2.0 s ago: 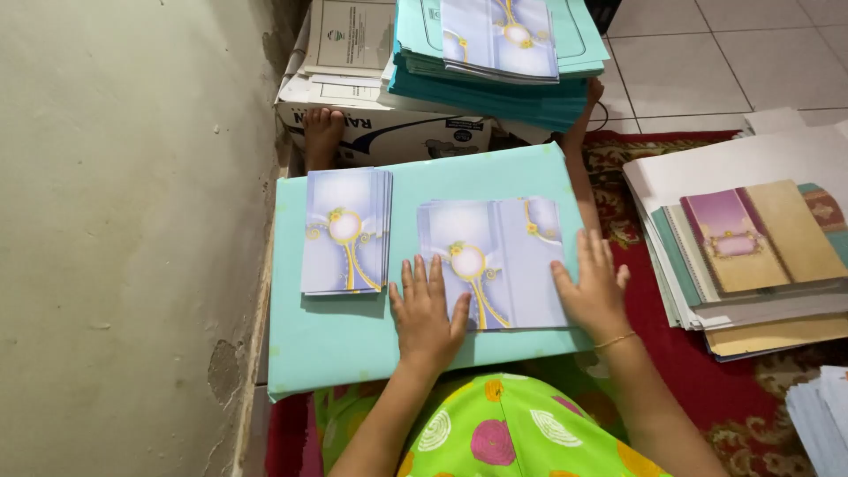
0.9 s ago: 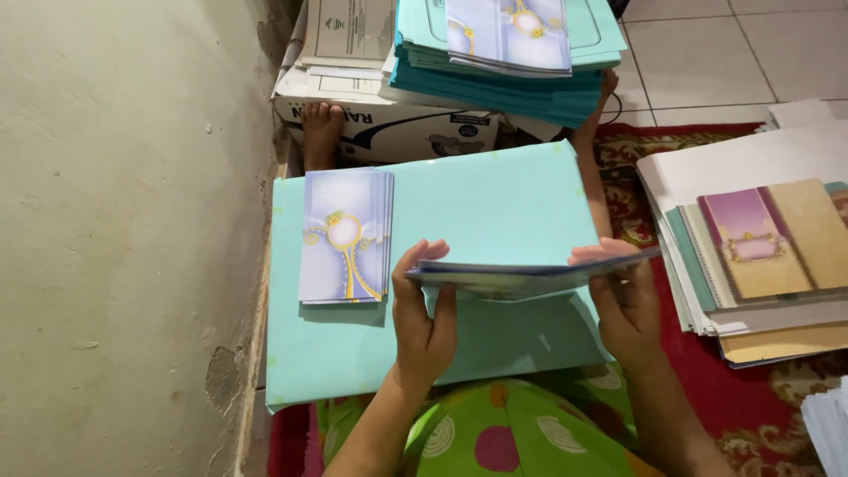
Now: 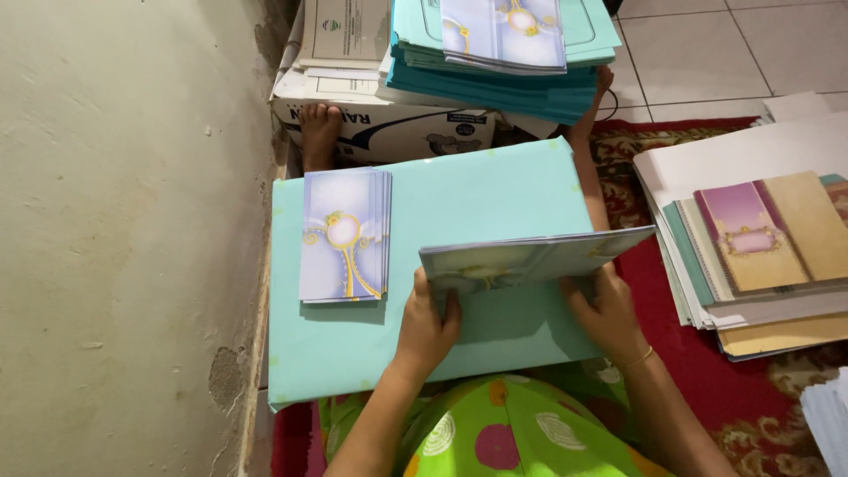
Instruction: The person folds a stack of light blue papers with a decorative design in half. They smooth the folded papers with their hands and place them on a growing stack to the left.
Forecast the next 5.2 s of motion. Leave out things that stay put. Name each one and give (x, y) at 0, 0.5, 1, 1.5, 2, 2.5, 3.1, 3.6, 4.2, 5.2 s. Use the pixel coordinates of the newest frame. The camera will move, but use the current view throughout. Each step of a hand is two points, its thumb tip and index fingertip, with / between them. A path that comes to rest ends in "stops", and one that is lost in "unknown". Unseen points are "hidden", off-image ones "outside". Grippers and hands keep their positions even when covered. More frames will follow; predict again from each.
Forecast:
stack of unfolded light blue decorated cards: (533, 260) (494, 226) (498, 228) (522, 35) (508, 8) (504, 31) stops
light blue card with gold ornament: (341, 236) (341, 236) (341, 236) (341, 236) (341, 236) (341, 236) (358, 236) (488, 232) (483, 233) (494, 260)
left hand: (449, 296)/(439, 266) (459, 298)/(445, 252) (466, 280)/(435, 239) (473, 273)/(483, 251) (483, 272)/(487, 252) (484, 273)/(487, 253) (467, 303)/(474, 293) (444, 274)/(418, 246) (465, 271)/(446, 254) (492, 288)/(472, 246)
right hand: (569, 288)/(580, 271) (572, 274)/(574, 252) (537, 278)/(553, 266) (541, 107)/(560, 84) (525, 55)/(547, 47) (500, 76)/(552, 84) (376, 253)/(400, 212) (524, 246)/(528, 219) (517, 248)/(520, 219) (485, 212)/(496, 178)

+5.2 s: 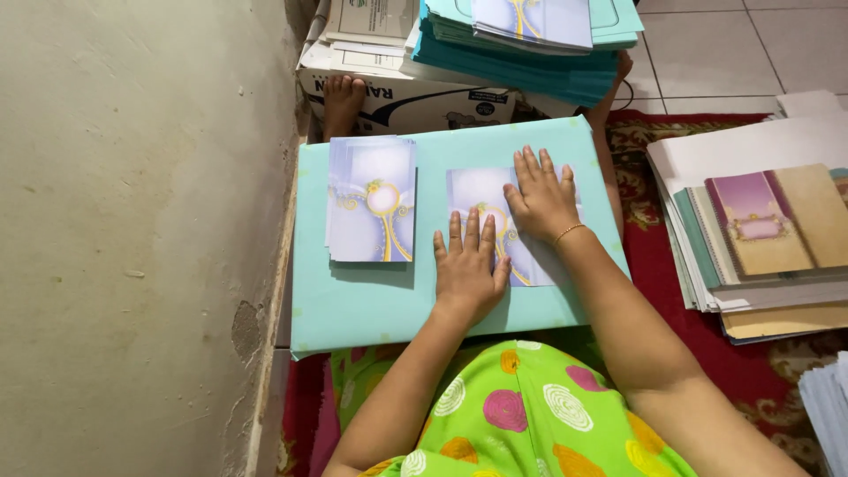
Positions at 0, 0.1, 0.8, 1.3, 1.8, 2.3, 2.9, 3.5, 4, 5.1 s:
right hand: (504, 186)/(516, 156) (504, 199)/(512, 170) (505, 235)/(512, 200) (503, 200)/(514, 169) (568, 271)/(585, 237) (504, 194)/(515, 164) (498, 210)/(513, 178) (492, 204)/(504, 173) (561, 298)/(573, 260) (497, 202)/(510, 171)

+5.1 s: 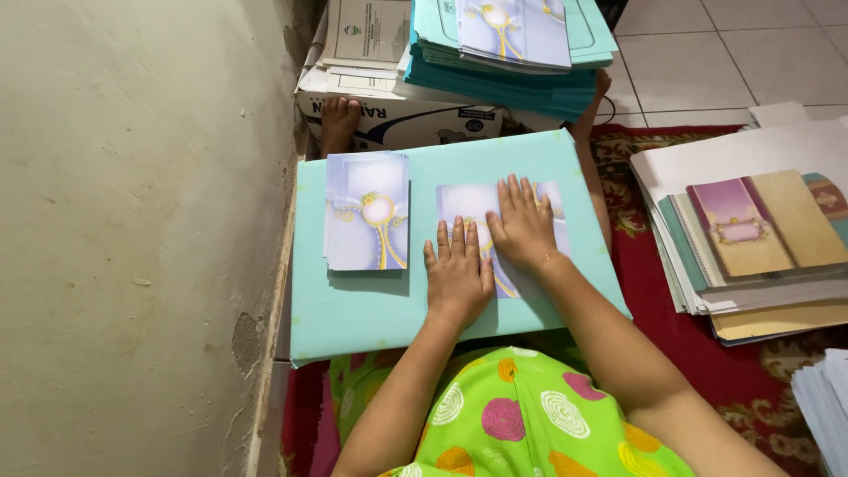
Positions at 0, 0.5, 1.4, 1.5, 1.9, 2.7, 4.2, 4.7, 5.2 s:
left hand: (489, 259)/(472, 225) (489, 261)/(472, 226) (488, 259)/(472, 224) (489, 259)/(473, 224) (490, 259)/(473, 224) (491, 261)/(474, 225) (531, 246)/(509, 209) (539, 294)/(529, 248) (523, 292)/(531, 244)
right hand: (488, 212)/(499, 183) (493, 247)/(503, 213) (551, 300)/(562, 261) (515, 296)/(520, 257) (495, 210)/(503, 182) (502, 279)/(510, 243) (541, 228)/(552, 198) stops

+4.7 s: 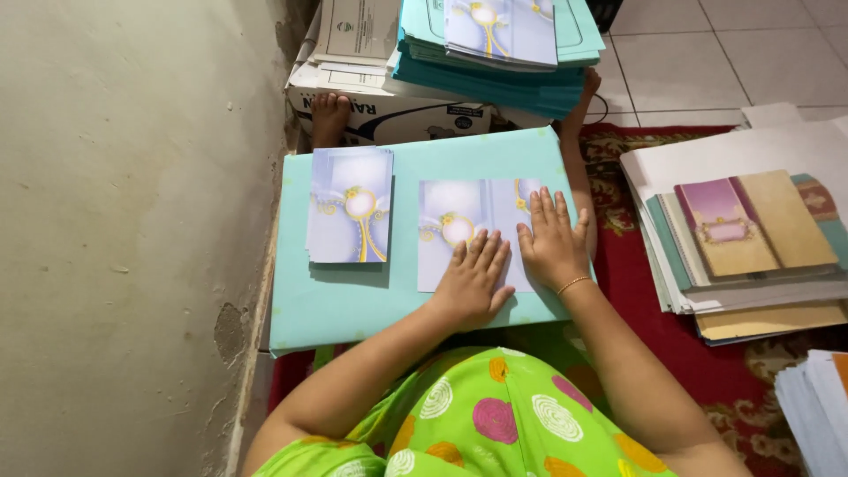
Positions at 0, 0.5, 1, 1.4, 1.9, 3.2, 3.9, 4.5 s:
left hand: (514, 290)/(506, 245) (499, 288)/(508, 241) (510, 260)/(506, 218) (448, 321)/(436, 277) (503, 219)/(493, 184) (520, 248)/(505, 205) (515, 260)/(508, 219) (514, 245)/(504, 205)

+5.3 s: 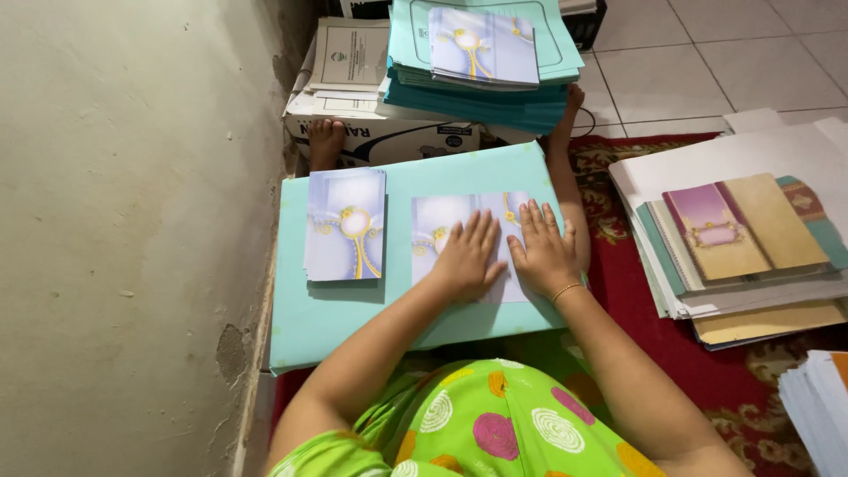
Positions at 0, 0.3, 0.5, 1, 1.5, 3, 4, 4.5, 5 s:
light blue card with gold ornament: (346, 225) (346, 225) (346, 225) (346, 225) (346, 225) (346, 225) (348, 234) (449, 238) (483, 240)
left hand: (508, 265)/(497, 223) (451, 332)/(434, 286) (455, 338)/(439, 291) (500, 264)/(489, 220) (496, 238)/(482, 203) (472, 274)/(436, 241) (319, 264)/(284, 251) (422, 256)/(402, 242) (436, 255)/(414, 241)
right hand: (509, 237)/(521, 207) (509, 236)/(521, 208) (509, 237)/(522, 208) (509, 235)/(521, 207) (508, 236)/(522, 208) (489, 262)/(509, 230) (381, 246)/(401, 208) (476, 240)/(466, 231) (532, 262)/(558, 221)

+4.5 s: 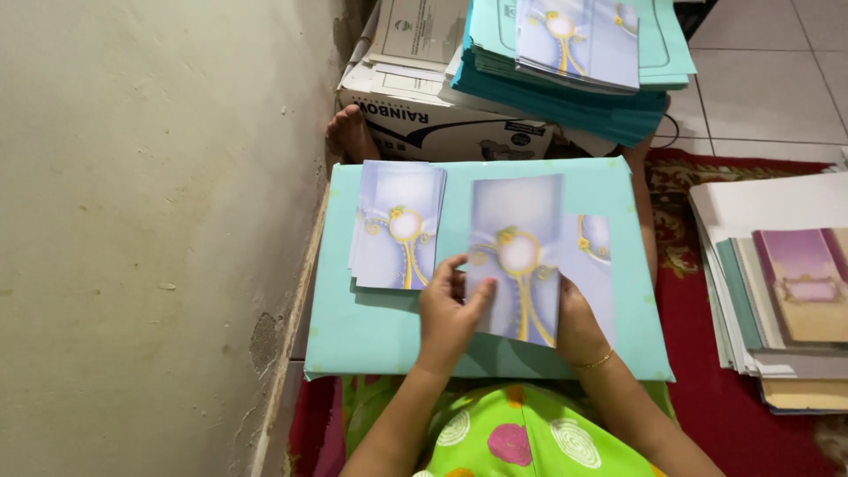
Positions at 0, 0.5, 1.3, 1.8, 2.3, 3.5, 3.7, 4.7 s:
light blue card with gold ornament: (515, 260) (555, 268) (533, 265) stops
left hand: (490, 283)/(467, 260) (504, 282)/(479, 260) (516, 285)/(493, 244) stops
right hand: (548, 269)/(537, 255) (609, 305)/(649, 264) (588, 287)/(599, 267) (520, 247)/(537, 213) (513, 236)/(535, 202) (542, 330)/(557, 291) (519, 264)/(530, 232) (521, 308)/(541, 270)

